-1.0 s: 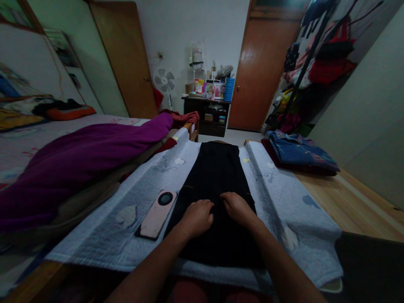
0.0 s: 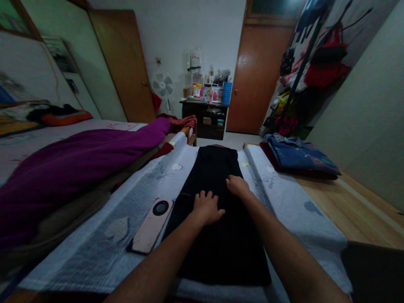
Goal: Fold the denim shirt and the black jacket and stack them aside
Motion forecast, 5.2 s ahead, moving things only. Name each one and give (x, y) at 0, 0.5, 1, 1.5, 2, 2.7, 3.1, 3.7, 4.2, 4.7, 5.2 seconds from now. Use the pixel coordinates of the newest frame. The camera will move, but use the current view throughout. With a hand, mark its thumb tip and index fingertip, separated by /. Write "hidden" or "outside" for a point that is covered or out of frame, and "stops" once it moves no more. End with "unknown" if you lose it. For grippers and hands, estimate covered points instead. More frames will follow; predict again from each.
black jacket: (215, 202) (217, 196) (214, 191) (215, 189) (215, 189) (215, 185) stops
left hand: (224, 210)/(217, 199) (222, 177)/(221, 172) (225, 180)/(220, 171) (225, 179)/(219, 170) (211, 173)/(204, 166) stops
right hand: (226, 179)/(227, 181) (223, 180)/(223, 174) (222, 169)/(223, 163) (222, 162)/(222, 157) (203, 162)/(200, 159) (202, 162)/(201, 159) (202, 162)/(205, 155) (201, 160)/(205, 157) (197, 159)/(198, 154) (196, 155)/(200, 150) (205, 154)/(206, 150)

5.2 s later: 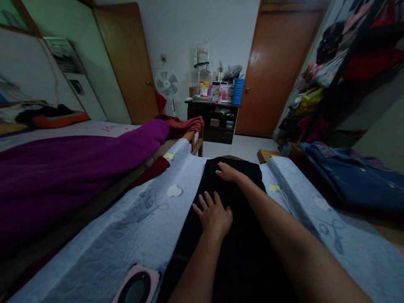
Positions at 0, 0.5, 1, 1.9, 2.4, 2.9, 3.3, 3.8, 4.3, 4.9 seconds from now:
black jacket: (230, 225) (230, 226) (229, 226) (231, 229) (229, 230) (231, 232) (231, 233) (229, 233) (231, 236) (232, 241)
left hand: (227, 208)/(215, 193) (227, 208)/(215, 193) (227, 208)/(215, 193) (249, 219)/(233, 198) (248, 219)/(233, 198) (248, 219)/(232, 198) (238, 212)/(233, 198) (238, 212)/(232, 198) (239, 212)/(232, 198) (231, 208)/(234, 198)
right hand: (216, 171)/(217, 165) (237, 175)/(247, 170) (241, 170)/(249, 169) (242, 178)/(253, 172) (245, 174)/(251, 170) (253, 182)/(255, 174) (242, 199)/(249, 189) (244, 189)/(255, 181) (251, 191)/(254, 180) (238, 227)/(240, 210)

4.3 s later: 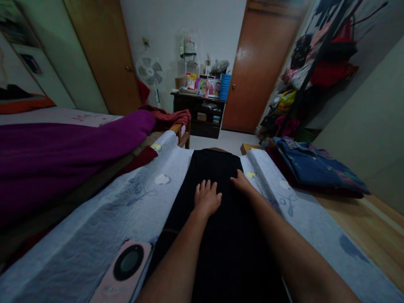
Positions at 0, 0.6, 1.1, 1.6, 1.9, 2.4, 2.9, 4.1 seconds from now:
black jacket: (213, 215) (214, 216) (218, 216) (217, 215) (216, 216) (217, 216) (216, 213) (213, 241)
left hand: (220, 194)/(215, 183) (214, 191)/(216, 183) (217, 190)/(215, 182) (217, 178)/(213, 170) (218, 173)/(212, 165) (215, 167)/(214, 164) (211, 164)/(204, 157) (218, 269)/(212, 232)
right hand: (232, 177)/(235, 168) (219, 205)/(221, 192) (218, 207)/(221, 192) (218, 207)/(222, 192) (218, 207)/(222, 192) (218, 207)/(222, 192) (217, 207)/(221, 192) (214, 229)/(214, 209)

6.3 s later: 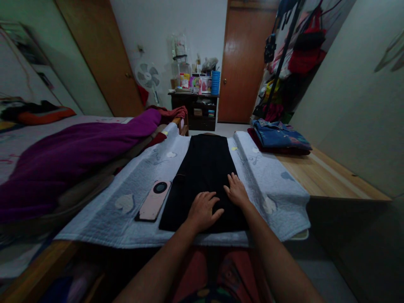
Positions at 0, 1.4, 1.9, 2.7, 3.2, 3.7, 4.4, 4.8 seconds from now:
left hand: (223, 211)/(221, 201) (215, 208)/(218, 203) (209, 211)/(217, 200) (190, 196)/(192, 189) (186, 201)/(188, 193) (191, 202)/(202, 192) (206, 210)/(212, 200) (205, 210)/(213, 201)
right hand: (225, 187)/(228, 176) (222, 199)/(216, 192) (217, 203)/(215, 193) (206, 196)/(204, 189) (204, 200)/(202, 192) (212, 201)/(204, 191) (210, 188)/(212, 177) (209, 185)/(215, 173)

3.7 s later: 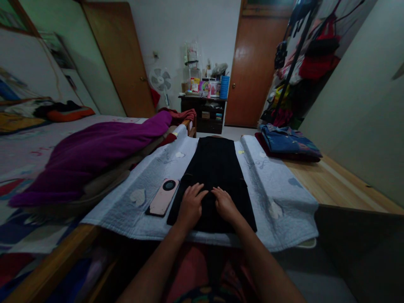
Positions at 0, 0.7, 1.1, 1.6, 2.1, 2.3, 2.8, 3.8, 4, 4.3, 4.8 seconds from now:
left hand: (199, 200)/(208, 192) (212, 210)/(218, 200) (211, 210)/(219, 202) (211, 210)/(220, 203) (212, 210)/(219, 204) (212, 210)/(219, 204) (212, 211)/(219, 204) (210, 211)/(209, 191) (210, 211)/(209, 190) (209, 211)/(209, 193) (204, 216)/(202, 195)
right hand: (218, 201)/(211, 192) (216, 188)/(218, 178) (215, 185)/(222, 174) (217, 196)/(216, 188) (221, 199)/(222, 190) (223, 201)/(225, 191) (227, 204)/(229, 194) (213, 199)/(214, 192) (210, 200)/(214, 191) stops

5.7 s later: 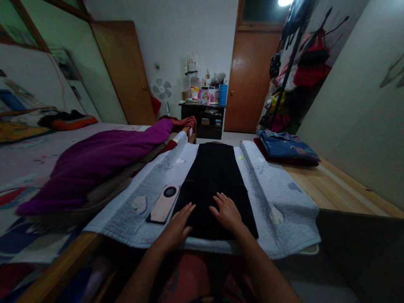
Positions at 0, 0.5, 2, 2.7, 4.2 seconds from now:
left hand: (187, 228)/(196, 206) (179, 227)/(190, 214) (194, 203)/(195, 195) (183, 208)/(189, 200) (193, 198)/(192, 191)
right hand: (211, 208)/(214, 197) (211, 207)/(213, 198) (207, 202)/(205, 191) (207, 202)/(205, 191) (205, 196)/(206, 194)

